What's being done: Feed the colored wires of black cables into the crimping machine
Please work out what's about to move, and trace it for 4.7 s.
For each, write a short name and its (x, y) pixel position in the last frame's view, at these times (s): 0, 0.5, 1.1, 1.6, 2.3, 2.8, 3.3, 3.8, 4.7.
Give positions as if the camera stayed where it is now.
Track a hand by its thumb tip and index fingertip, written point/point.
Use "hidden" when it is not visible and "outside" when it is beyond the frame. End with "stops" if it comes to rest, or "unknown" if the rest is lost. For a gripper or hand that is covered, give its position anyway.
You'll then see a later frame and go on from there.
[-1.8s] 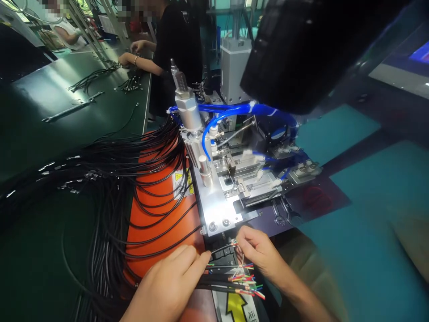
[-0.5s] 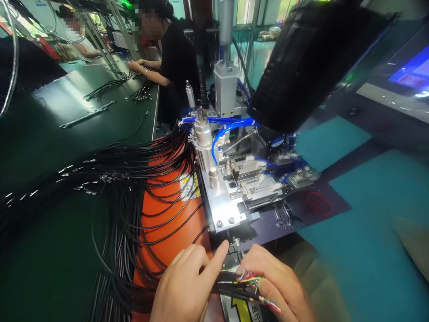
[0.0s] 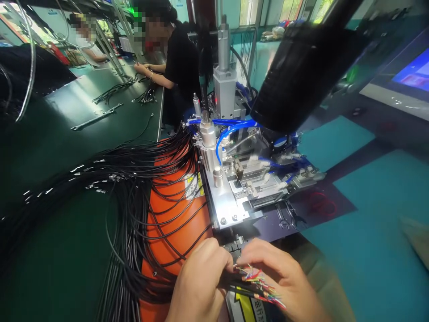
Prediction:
bunch of black cables with colored wire ends: (236, 282) (230, 290) (229, 277) (222, 268) (212, 260) (215, 261) (216, 262) (218, 270) (221, 269)
left hand: (216, 269)/(225, 280) (233, 280)/(237, 286) (238, 271)/(247, 267) (235, 265)/(242, 269) (234, 255)/(230, 276) (233, 254)/(229, 273) (233, 260)/(229, 277) (233, 269)/(236, 281) (227, 266)/(239, 268)
right hand: (245, 270)/(239, 275) (258, 261)/(256, 279) (247, 258)/(247, 264) (245, 263)/(238, 275) (239, 243)/(241, 260) (237, 250)/(236, 258) (239, 253)/(238, 261) (243, 249)/(248, 267) (246, 250)/(245, 266)

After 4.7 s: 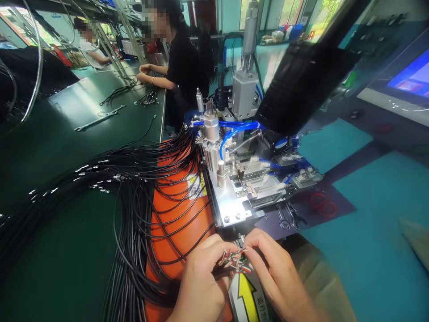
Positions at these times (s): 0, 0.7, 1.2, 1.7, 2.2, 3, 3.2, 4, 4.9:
bunch of black cables with colored wire ends: (224, 266) (223, 244) (241, 264) (241, 258) (238, 269) (230, 266) (229, 266) (230, 267) (236, 293)
black cable with colored wires: hidden hidden (234, 241) (235, 238) (230, 242) (231, 238) (231, 239) (207, 225) (207, 225)
left hand: (230, 263)/(242, 265) (224, 249)/(228, 254) (219, 250)/(241, 240) (224, 243)/(242, 238) (222, 247)/(242, 235) (220, 250)/(227, 247) (220, 250)/(225, 247) (217, 250)/(229, 238) (237, 274)/(246, 258)
right hand: (249, 247)/(248, 263) (253, 237)/(248, 243) (249, 233)/(250, 244) (249, 235)/(249, 244) (246, 235)/(252, 246) (248, 235)/(252, 245) (247, 235)/(251, 243) (250, 253)/(247, 260) (243, 256)/(241, 261)

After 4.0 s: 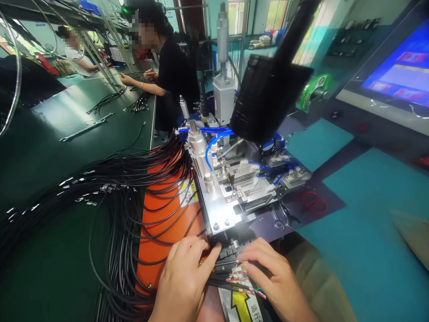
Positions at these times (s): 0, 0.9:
bunch of black cables with colored wire ends: (223, 277) (226, 306)
left hand: (209, 260)/(221, 246) (226, 286)/(237, 267)
right hand: (242, 260)/(240, 267) (235, 264)/(233, 269)

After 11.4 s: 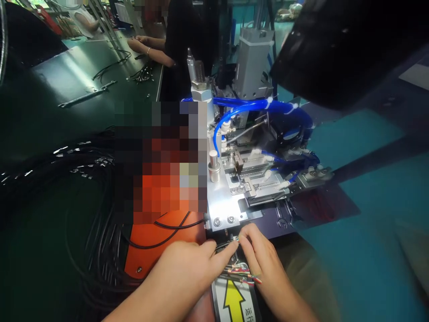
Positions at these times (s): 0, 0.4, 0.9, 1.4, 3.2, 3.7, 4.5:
bunch of black cables with colored wire ends: (219, 261) (228, 266) (217, 278) (214, 271) outside (204, 285) (206, 287)
black cable with colored wires: (223, 245) (222, 242) (224, 242) (220, 242) (194, 230) stops
right hand: (242, 236)/(240, 248) (242, 236)/(241, 248) (240, 236)/(245, 248) (241, 239)/(244, 247) (243, 282)/(237, 290) (240, 272)/(235, 275) (236, 272)/(234, 280)

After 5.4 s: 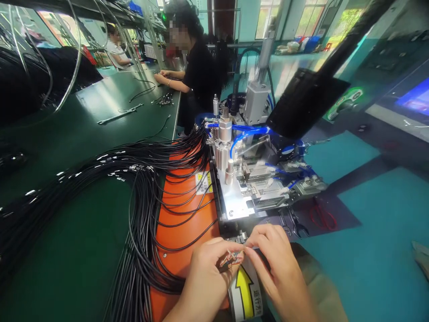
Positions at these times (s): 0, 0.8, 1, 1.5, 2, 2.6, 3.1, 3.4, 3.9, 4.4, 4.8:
bunch of black cables with colored wire ends: (225, 263) (222, 262) (223, 262) (225, 263) (223, 246) (237, 248) (239, 252) (238, 255) (228, 261) (227, 257) (228, 252)
black cable with colored wires: hidden hidden hidden hidden hidden hidden (235, 237) (232, 238) (233, 237) (232, 237) (214, 219)
left hand: (243, 255)/(247, 254) (243, 253)/(246, 262) (241, 256)/(244, 267) (238, 257)/(242, 266) (232, 245)/(230, 249) (225, 243)/(239, 238) (228, 234)/(244, 236) (220, 240)/(246, 234) (214, 249)/(228, 239) (212, 243)/(225, 242) (214, 237)/(226, 227)
right hand: (252, 248)/(248, 255) (247, 247)/(249, 263) (247, 248)/(250, 264) (246, 245)/(243, 259) (256, 235)/(250, 243) (252, 232)/(249, 241) (251, 234)/(249, 242) (248, 231)/(252, 242) (247, 231)/(252, 242) (247, 232)/(250, 239) (264, 239)/(255, 246)

